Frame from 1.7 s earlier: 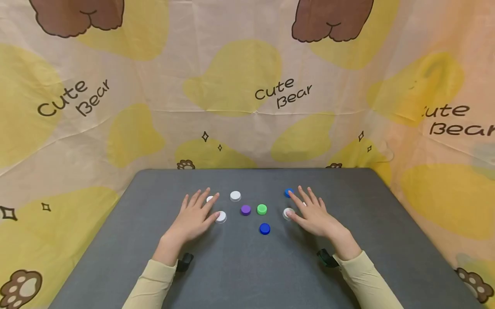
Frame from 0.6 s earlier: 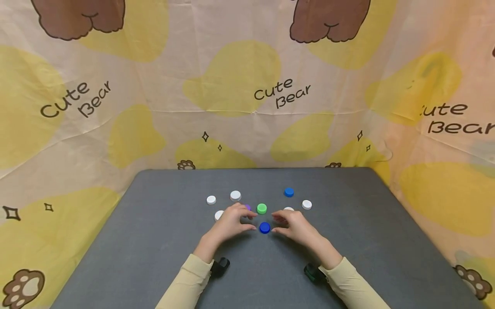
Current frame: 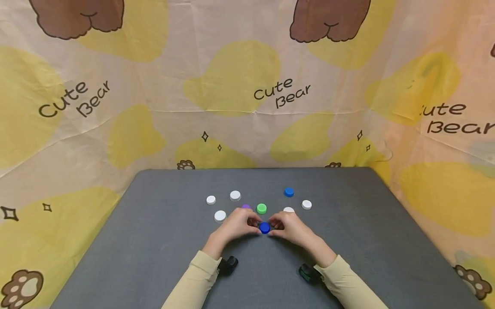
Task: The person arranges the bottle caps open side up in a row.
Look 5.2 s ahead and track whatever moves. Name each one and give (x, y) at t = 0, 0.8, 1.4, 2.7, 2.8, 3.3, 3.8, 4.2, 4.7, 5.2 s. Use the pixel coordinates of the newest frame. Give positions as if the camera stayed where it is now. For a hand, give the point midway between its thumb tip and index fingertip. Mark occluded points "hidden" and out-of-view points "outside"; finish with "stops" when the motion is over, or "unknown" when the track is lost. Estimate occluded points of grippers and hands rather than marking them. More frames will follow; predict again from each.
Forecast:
dark blue bottle cap: (265, 227) (265, 227) (259, 227) (229, 227) (228, 227) (219, 229) (210, 228) (203, 232) (193, 236) (186, 240)
left hand: (259, 229) (259, 229) (254, 229) (224, 227) (223, 226) (216, 228) (207, 230) (199, 233) (189, 237) (182, 241)
right hand: (266, 229) (263, 229) (257, 229) (228, 228) (226, 228) (219, 228) (209, 230) (201, 234) (192, 238) (185, 243)

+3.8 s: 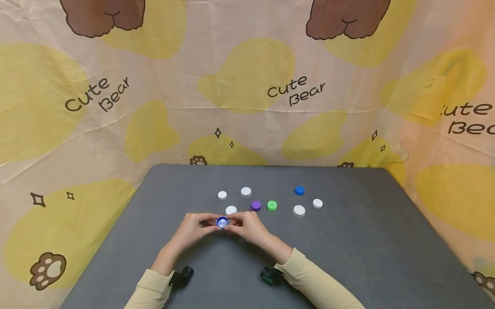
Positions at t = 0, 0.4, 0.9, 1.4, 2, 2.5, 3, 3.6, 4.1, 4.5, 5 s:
dark blue bottle cap: (222, 222) (215, 226) (206, 229) (198, 233) (190, 233) (188, 234) (188, 235) (189, 236) (189, 236) (189, 236) hidden
left hand: (219, 224) (211, 227) (202, 230) (194, 234) (185, 234) (182, 234) (182, 235) (192, 221) (208, 216) (220, 214) (227, 213)
right hand: (220, 224) (213, 228) (204, 232) (197, 236) (190, 237) (188, 237) (189, 238) (201, 232) (221, 221) (231, 215) (233, 215)

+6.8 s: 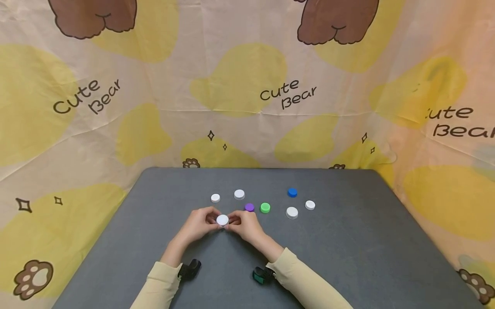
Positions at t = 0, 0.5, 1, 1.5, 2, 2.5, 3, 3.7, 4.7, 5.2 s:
large white bottle cap: (222, 221) (223, 224) (224, 224) (224, 222) (224, 224) (225, 226) (223, 225) (221, 224) (209, 224) (205, 230)
left hand: (218, 222) (219, 227) (220, 227) (219, 226) (219, 225) (220, 225) (220, 225) (217, 225) (204, 226) (202, 232)
right hand: (223, 223) (223, 227) (223, 226) (223, 222) (225, 222) (226, 224) (224, 223) (220, 227) (208, 226) (205, 232)

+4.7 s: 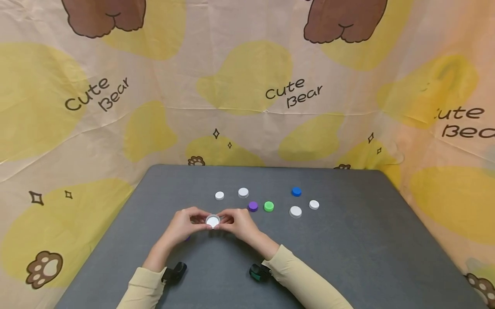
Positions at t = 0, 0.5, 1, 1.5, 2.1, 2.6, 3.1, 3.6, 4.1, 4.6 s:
large white bottle cap: (213, 221) (209, 227) (209, 231) (208, 232) (205, 234) stops
left hand: (208, 223) (206, 229) (206, 233) (204, 234) (202, 235) (202, 231) (205, 213) (208, 199) (212, 198) (214, 199)
right hand: (212, 223) (209, 229) (209, 233) (208, 235) (207, 237) (209, 233) (215, 215) (219, 204) (219, 201) (218, 200)

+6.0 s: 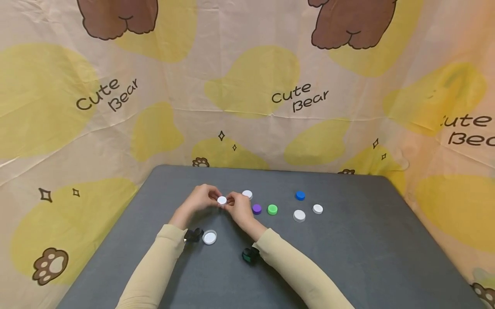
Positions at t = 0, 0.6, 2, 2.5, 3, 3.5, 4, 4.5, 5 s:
small white bottle cap: (222, 200) (225, 208) (232, 227) (233, 229) (233, 231) (233, 232) (231, 228) (229, 230) (230, 232)
left hand: (218, 203) (223, 211) (229, 230) (231, 231) (230, 231) (230, 233) (228, 231) (227, 232) (226, 236)
right hand: (220, 204) (224, 211) (230, 229) (231, 231) (231, 232) stops

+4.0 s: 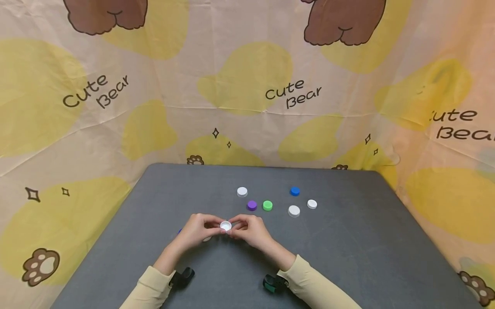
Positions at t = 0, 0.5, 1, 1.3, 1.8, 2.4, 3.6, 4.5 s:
left hand: (223, 229) (222, 230) (222, 233) (223, 234) (223, 236) (221, 238) (234, 215) (247, 204)
right hand: (225, 229) (224, 231) (224, 232) (225, 233) (225, 236) (224, 238) (241, 221) (252, 211)

